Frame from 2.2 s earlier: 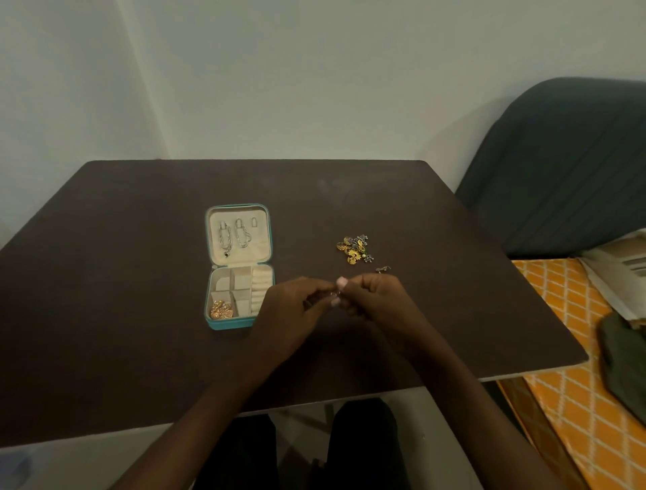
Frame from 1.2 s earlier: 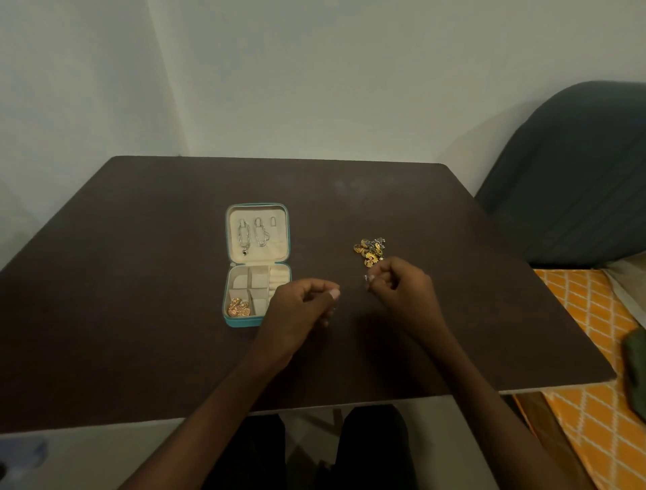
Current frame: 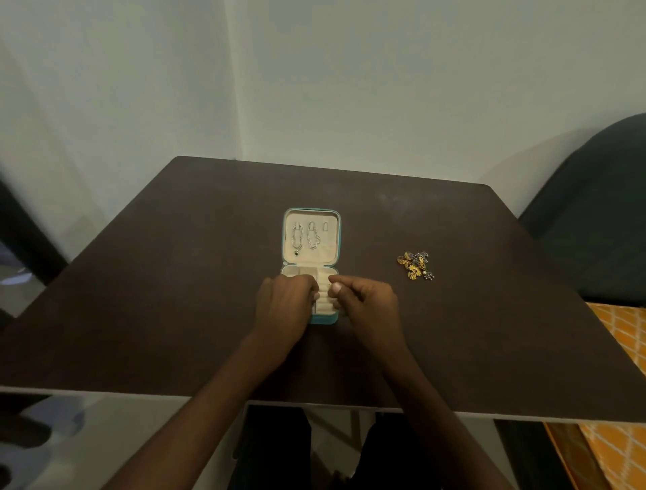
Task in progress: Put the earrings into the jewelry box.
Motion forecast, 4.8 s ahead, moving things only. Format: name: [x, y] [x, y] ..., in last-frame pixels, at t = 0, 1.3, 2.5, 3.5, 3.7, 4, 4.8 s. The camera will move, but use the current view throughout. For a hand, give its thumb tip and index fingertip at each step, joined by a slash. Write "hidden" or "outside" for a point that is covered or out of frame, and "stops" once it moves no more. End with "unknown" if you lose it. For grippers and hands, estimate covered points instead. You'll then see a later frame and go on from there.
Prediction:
small silver earring: [333, 285] [302, 299] hidden [308, 302] stops
gold and green earring: [420, 263] [420, 263] [421, 270] [387, 292] [378, 292] [374, 290] [355, 297]
gold and green earring: [414, 272] [414, 272] [414, 272] [414, 272] [406, 271] [402, 276] [373, 284]
left hand: [318, 287]/[315, 283] [301, 275]/[302, 278] [380, 275]/[377, 276] [387, 288]/[390, 284] [379, 285]/[381, 272] [373, 284]/[380, 276] [363, 280]/[366, 285]
right hand: [336, 285]/[329, 276] [308, 288]/[311, 289] [428, 270]/[432, 266] [418, 265]/[414, 260] [400, 277]/[413, 270] [407, 272]/[414, 274] [374, 277]/[366, 266]

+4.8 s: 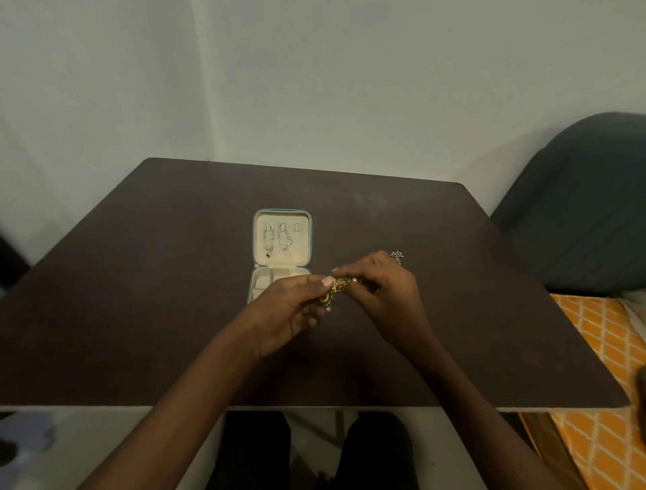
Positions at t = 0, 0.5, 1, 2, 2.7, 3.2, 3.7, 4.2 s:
gold and green earring: [325, 298] [306, 300] [294, 295] [281, 274] [283, 278] stops
gold and green earring: [341, 285] [319, 278] [303, 288] [297, 277] [291, 279] [294, 276] [277, 280] [283, 280]
left hand: [333, 281]/[336, 286] [315, 281]/[320, 287] [306, 289]/[305, 289] [279, 271]/[282, 265] [284, 268]/[282, 275] [283, 273]/[286, 274] [259, 262]/[268, 252] [274, 270]/[274, 260]
right hand: [344, 278]/[336, 267] [332, 276]/[320, 259] [308, 290]/[311, 285] [304, 272]/[298, 261] [297, 269]/[291, 265] [300, 267]/[293, 262] [282, 268]/[276, 271] [288, 271]/[289, 260]

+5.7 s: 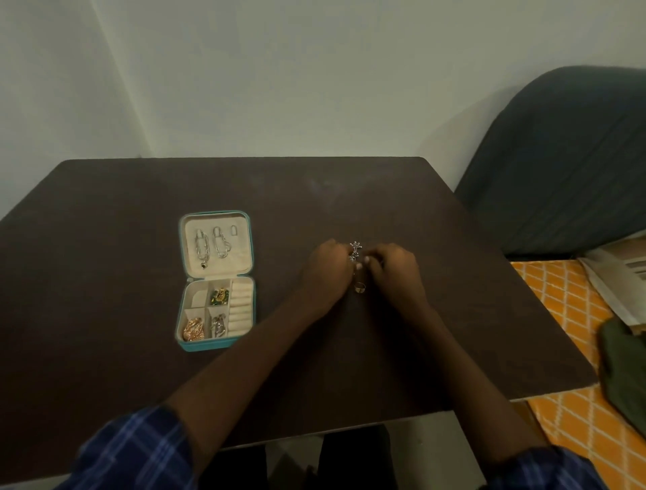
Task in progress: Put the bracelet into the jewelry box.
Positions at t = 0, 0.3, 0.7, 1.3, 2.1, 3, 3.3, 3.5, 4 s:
silver dangling earring: [354, 249] [351, 251] [347, 254] [332, 265] [307, 271] [280, 272] [280, 284] [297, 302] [294, 270]
silver dangling earring: [358, 265] [353, 258] [357, 254] [350, 251] [318, 255] [310, 235] [306, 250] [309, 250] [301, 236]
left hand: [357, 261]/[346, 262] [349, 255]/[341, 259] [340, 259]/[340, 262] [330, 226]/[328, 243] [323, 234]/[322, 251] [303, 236]/[301, 244] [310, 253]/[301, 269] [310, 256]/[312, 271] [297, 221]/[306, 233]
right hand: [370, 259]/[364, 258] [358, 252]/[353, 251] [362, 247]/[362, 249] [364, 231]/[357, 230] [326, 216]/[317, 215] [324, 214]/[302, 209] [311, 221]/[296, 216] [312, 220]/[297, 216] [300, 233]/[303, 222]

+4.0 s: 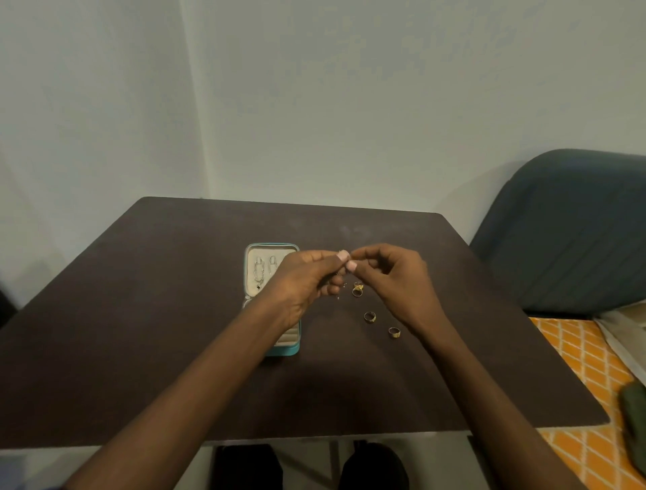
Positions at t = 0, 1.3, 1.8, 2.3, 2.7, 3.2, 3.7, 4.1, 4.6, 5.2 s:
silver dangling earring: [338, 294] hidden [329, 302] [331, 300] [331, 271] [326, 277] [328, 288] [288, 292] [249, 294] [246, 311]
silver dangling earring: [348, 266] [348, 303] [350, 282] [353, 273] [351, 282] [336, 276] [333, 288] [296, 291] [250, 292] [249, 306]
left hand: [347, 254]/[353, 264] [354, 270]/[361, 284] [345, 261]/[348, 274] [348, 262]/[351, 271] [334, 258]/[336, 239] [333, 256]/[338, 239] [328, 264]/[328, 232] [304, 270]/[309, 251] [242, 297]/[248, 287] [242, 311]/[251, 301]
right hand: [350, 262]/[351, 255] [357, 258]/[350, 256] [349, 269]/[347, 248] [347, 271]/[343, 259] [358, 261]/[347, 253] [348, 255]/[339, 251] [332, 263]/[328, 260] [297, 254]/[295, 254] [253, 262]/[255, 265] [253, 290]/[252, 292]

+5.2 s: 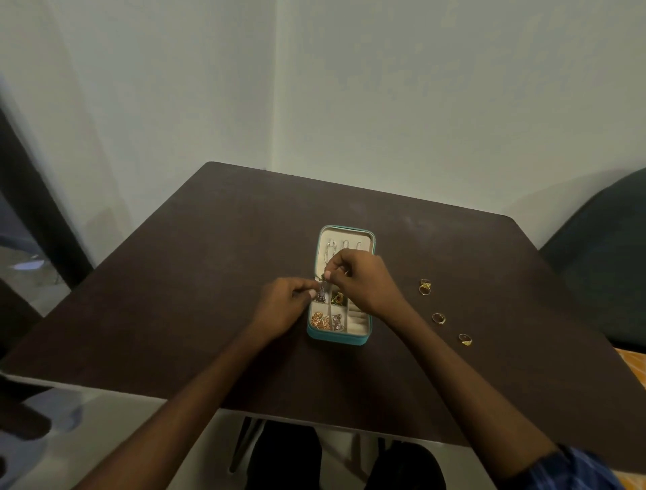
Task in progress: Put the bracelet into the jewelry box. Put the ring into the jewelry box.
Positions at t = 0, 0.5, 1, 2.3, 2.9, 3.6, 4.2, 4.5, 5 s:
gold ring: [438, 318] [438, 318] hidden [376, 295] [356, 325] stops
gold ring: [464, 339] [464, 339] [464, 339] [464, 339] [464, 339] [464, 339] [439, 322] [369, 305] [368, 293]
left hand: [311, 291]/[319, 282] [318, 288]/[324, 281] [379, 273]/[383, 266] [370, 298]/[372, 282] [351, 326]/[353, 323] [356, 322]/[361, 313] [355, 311]/[358, 302] [366, 310]/[369, 302] [360, 297]/[360, 297]
right hand: [328, 272]/[326, 274] [324, 284]/[324, 290] [436, 315]/[441, 307] [384, 300]/[378, 290] [361, 325]/[353, 317] [435, 325]/[442, 312] [438, 322]/[436, 323] [371, 302]/[366, 294] [376, 293]/[370, 279]

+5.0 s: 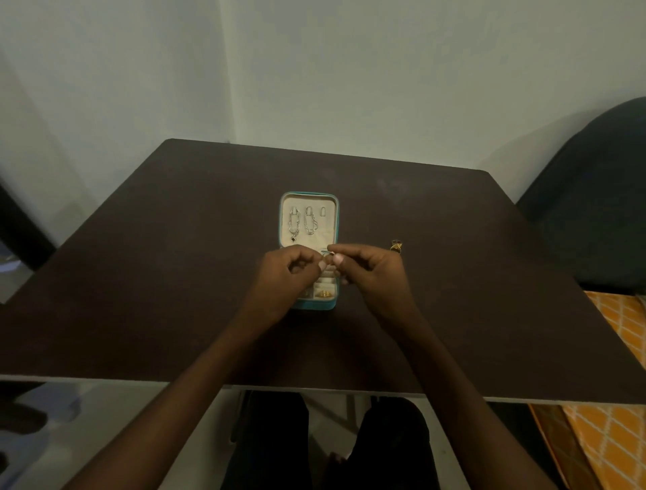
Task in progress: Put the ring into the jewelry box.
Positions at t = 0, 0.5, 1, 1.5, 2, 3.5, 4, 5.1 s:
gold ring: [329, 259] [323, 277] [323, 280] stops
gold ring: [397, 245] [397, 245] [397, 245] [397, 245] [405, 246] [325, 267] stops
gold ring: [395, 249] [395, 249] [395, 249] [395, 249] [395, 249] [395, 249] hidden [327, 259]
left hand: [322, 263]/[323, 263] [312, 269]/[319, 263] [316, 275]/[319, 268] [322, 271]/[320, 269] [348, 268]/[348, 265] [320, 259]/[324, 257] [324, 262]/[324, 265] [321, 260]/[322, 257]
right hand: [338, 258]/[331, 244] [328, 273]/[319, 267] [328, 275]/[323, 274] [404, 246]/[400, 232] [408, 246]/[409, 252] [330, 260]/[327, 258] [344, 253]/[343, 258] [332, 262]/[328, 251]

